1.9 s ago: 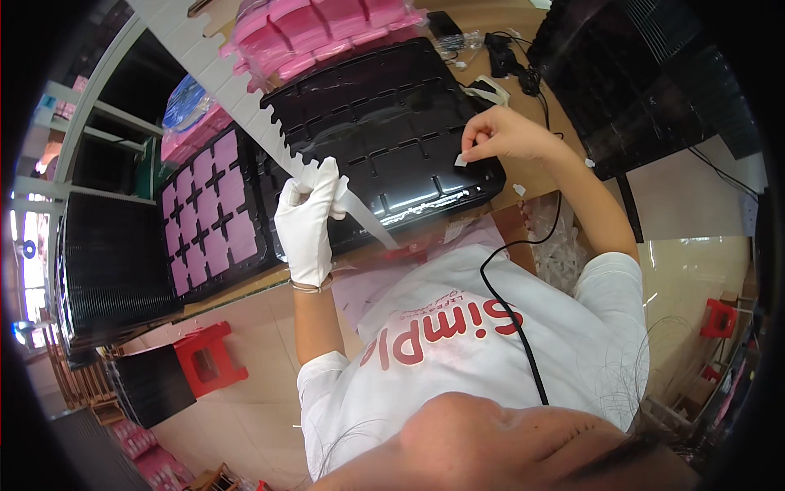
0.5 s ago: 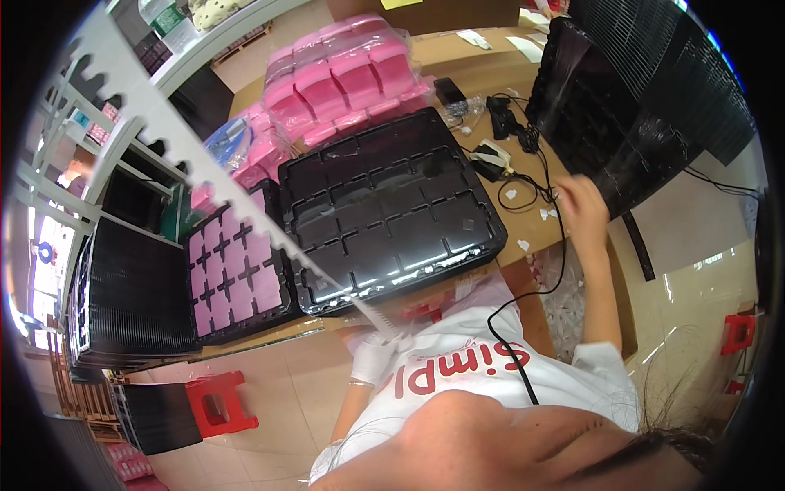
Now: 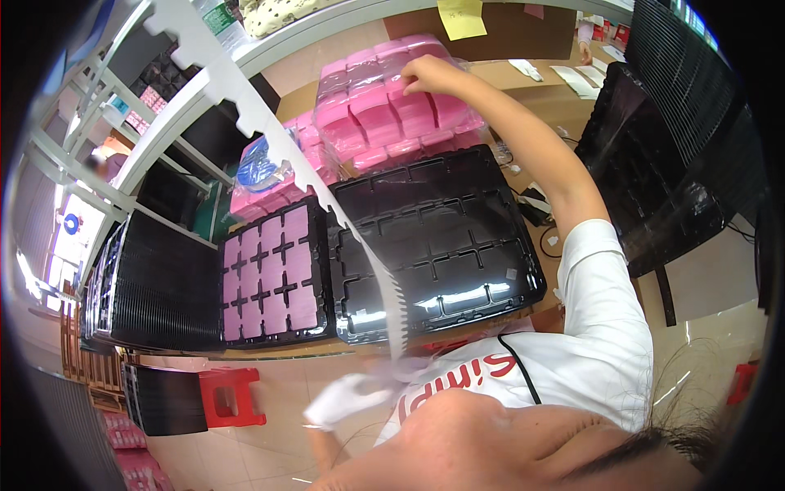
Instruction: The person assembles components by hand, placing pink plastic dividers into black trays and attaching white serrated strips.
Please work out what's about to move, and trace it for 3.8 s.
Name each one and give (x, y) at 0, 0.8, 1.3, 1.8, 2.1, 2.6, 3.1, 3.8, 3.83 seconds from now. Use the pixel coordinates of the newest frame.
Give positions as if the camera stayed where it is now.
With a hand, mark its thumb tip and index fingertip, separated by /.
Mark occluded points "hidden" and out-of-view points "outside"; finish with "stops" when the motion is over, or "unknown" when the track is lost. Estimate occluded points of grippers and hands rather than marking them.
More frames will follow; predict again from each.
pink slotted divider sheet: (383, 92) (379, 113) (407, 156) (417, 234) (420, 239) stops
left hand: (379, 386)/(380, 376) (379, 137)/(376, 129) (332, 198)/(336, 206) (352, 299)/(328, 276) (355, 307)/(341, 286) (343, 303)/(337, 295) (368, 225)/(371, 199) (333, 309)/(326, 304) (335, 308)/(329, 303)
right hand: (407, 91)/(408, 82) (422, 133)/(422, 109) (487, 163)/(487, 159) (507, 262)/(513, 236) (510, 261)/(513, 246) (514, 259)/(514, 250) (460, 189)/(458, 167) (531, 269)/(526, 230) (531, 268)/(526, 230)

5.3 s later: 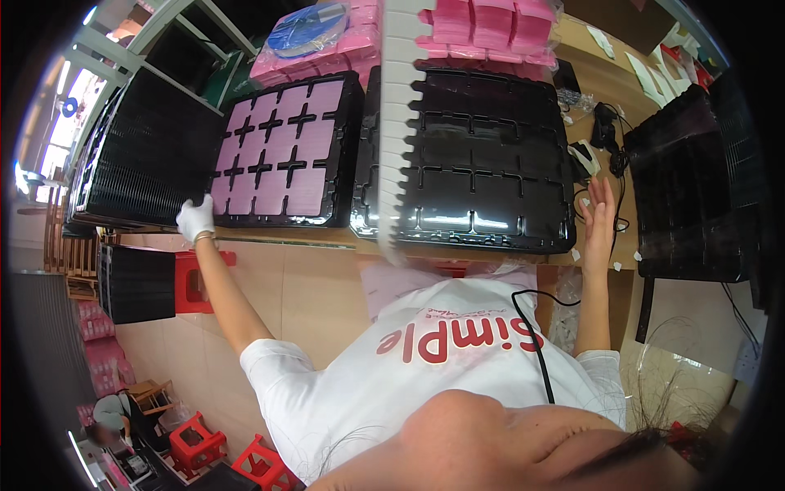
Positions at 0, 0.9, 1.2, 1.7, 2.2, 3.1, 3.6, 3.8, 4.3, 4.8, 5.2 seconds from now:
white serrated adhesive strip: (396, 135) (396, 135) (396, 135) (299, 164) (373, 150) (337, 143) (390, 155) (383, 143) (366, 150) (348, 168) (353, 169)
small adhesive tab: hidden hidden hidden hidden (415, 220) (406, 87) (393, 92) (394, 91) hidden hidden hidden
left hand: (202, 199)/(188, 200) (313, 158)/(282, 142) (343, 173)/(259, 170) (358, 170)/(364, 166) (369, 175)/(374, 176) (301, 177)/(301, 174) (355, 178)/(354, 179) (361, 180)/(360, 180) (360, 184)/(358, 182) (334, 206)/(333, 207) (345, 209)/(343, 208)
right hand: (601, 197)/(599, 172) (478, 233)/(470, 214) (370, 291)/(383, 280) (420, 233)/(413, 197) (413, 231)/(415, 219) (403, 88)/(408, 86) (395, 85)/(398, 81) (396, 86)/(399, 84) (396, 178)/(395, 179) (392, 203)/(395, 196) (391, 204)/(394, 196)

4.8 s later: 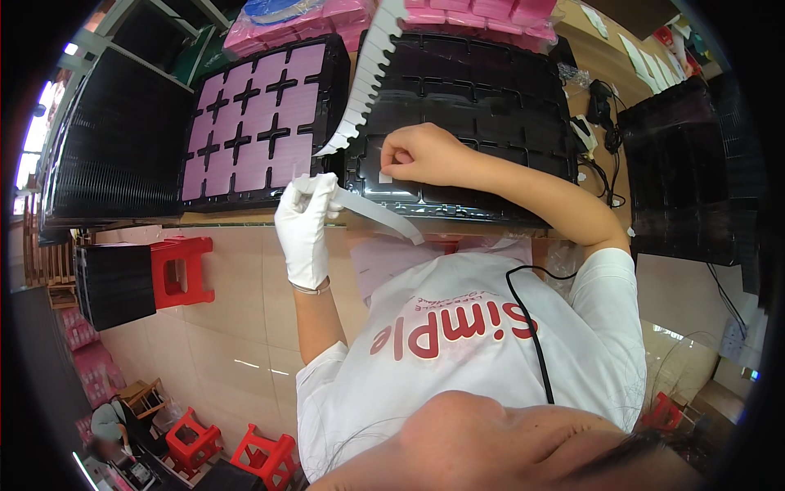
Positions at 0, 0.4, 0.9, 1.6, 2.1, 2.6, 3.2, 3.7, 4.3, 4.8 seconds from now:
white serrated adhesive strip: (343, 135) (348, 136) (388, 123) (416, 89) (427, 94) (469, 106) (472, 119) (473, 122) (442, 95) (442, 95)
small adhesive tab: hidden hidden (395, 176) (528, 71) (526, 71) hidden hidden hidden hidden hidden
small adhesive tab: hidden hidden hidden hidden hidden hidden (539, 191) (529, 206) (539, 194) (539, 194)
left hand: (327, 178)/(325, 179) (339, 180)/(336, 180) (385, 165)/(381, 158) (437, 134)/(428, 134) (445, 143)/(435, 141) (484, 151)/(475, 148) (491, 163)/(484, 165) (491, 171)/(485, 170) (340, 198)/(329, 188) (472, 17)/outside
right hand: (390, 174)/(393, 166) (388, 175)/(391, 166) (406, 174)/(404, 168) (528, 73)/(528, 72) (529, 73)/(532, 71) (519, 151)/(506, 150) (544, 188)/(547, 185) (539, 198)/(543, 194) (607, 254)/(613, 251) outside

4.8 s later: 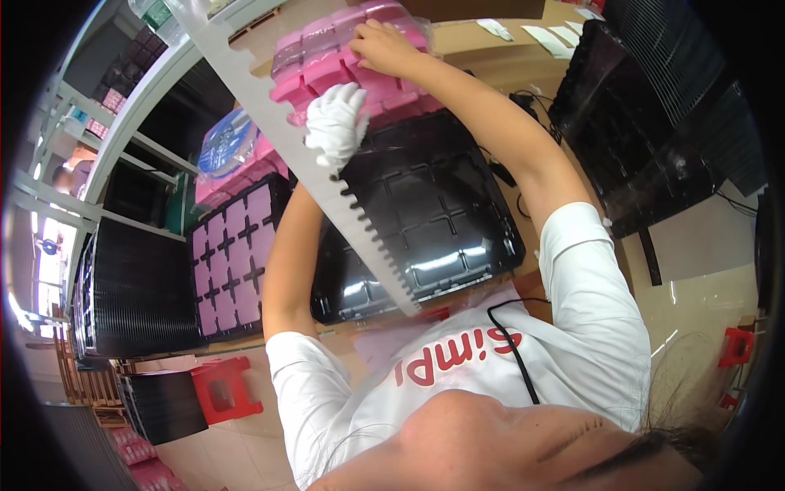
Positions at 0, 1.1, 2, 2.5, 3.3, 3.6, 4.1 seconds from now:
pink slotted divider sheet: (343, 59) (331, 72) (384, 153) (391, 206) stops
left hand: (364, 111)/(362, 90) (354, 82)/(344, 58) (318, 227)/(320, 239) (328, 278)/(323, 298) (298, 214)/(286, 208) (330, 190)/(315, 162) (338, 264)/(341, 233)
right hand: (358, 59)/(357, 47) (349, 86)/(350, 77) (481, 197)/(483, 153) (491, 240)/(480, 221) (492, 137)/(494, 125) (434, 143)/(429, 116) (479, 217)/(461, 196)

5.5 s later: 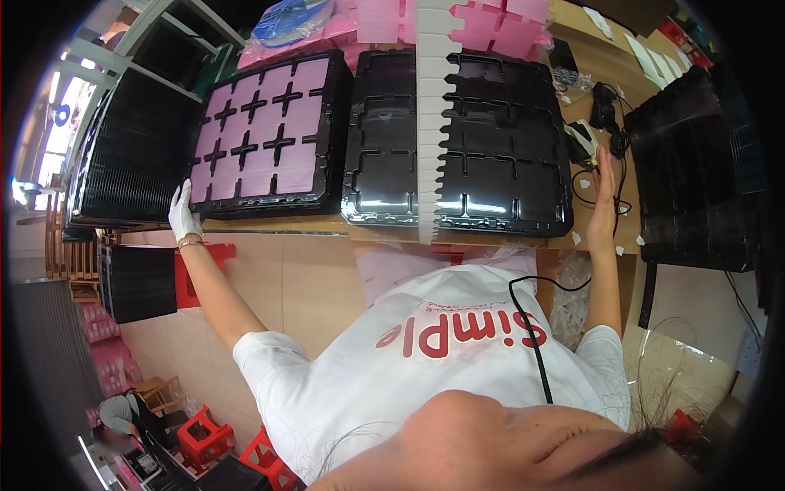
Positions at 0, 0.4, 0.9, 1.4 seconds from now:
white serrated adhesive strip: (432, 129) (432, 129) (364, 156) (312, 150)
left hand: (186, 181)/(181, 181) (334, 186)/(322, 147) (412, 208)/(414, 202) (393, 177)/(386, 182)
right hand: (588, 193)/(584, 146) (575, 179)/(572, 133) (454, 196)/(435, 187) (413, 218)/(414, 214)

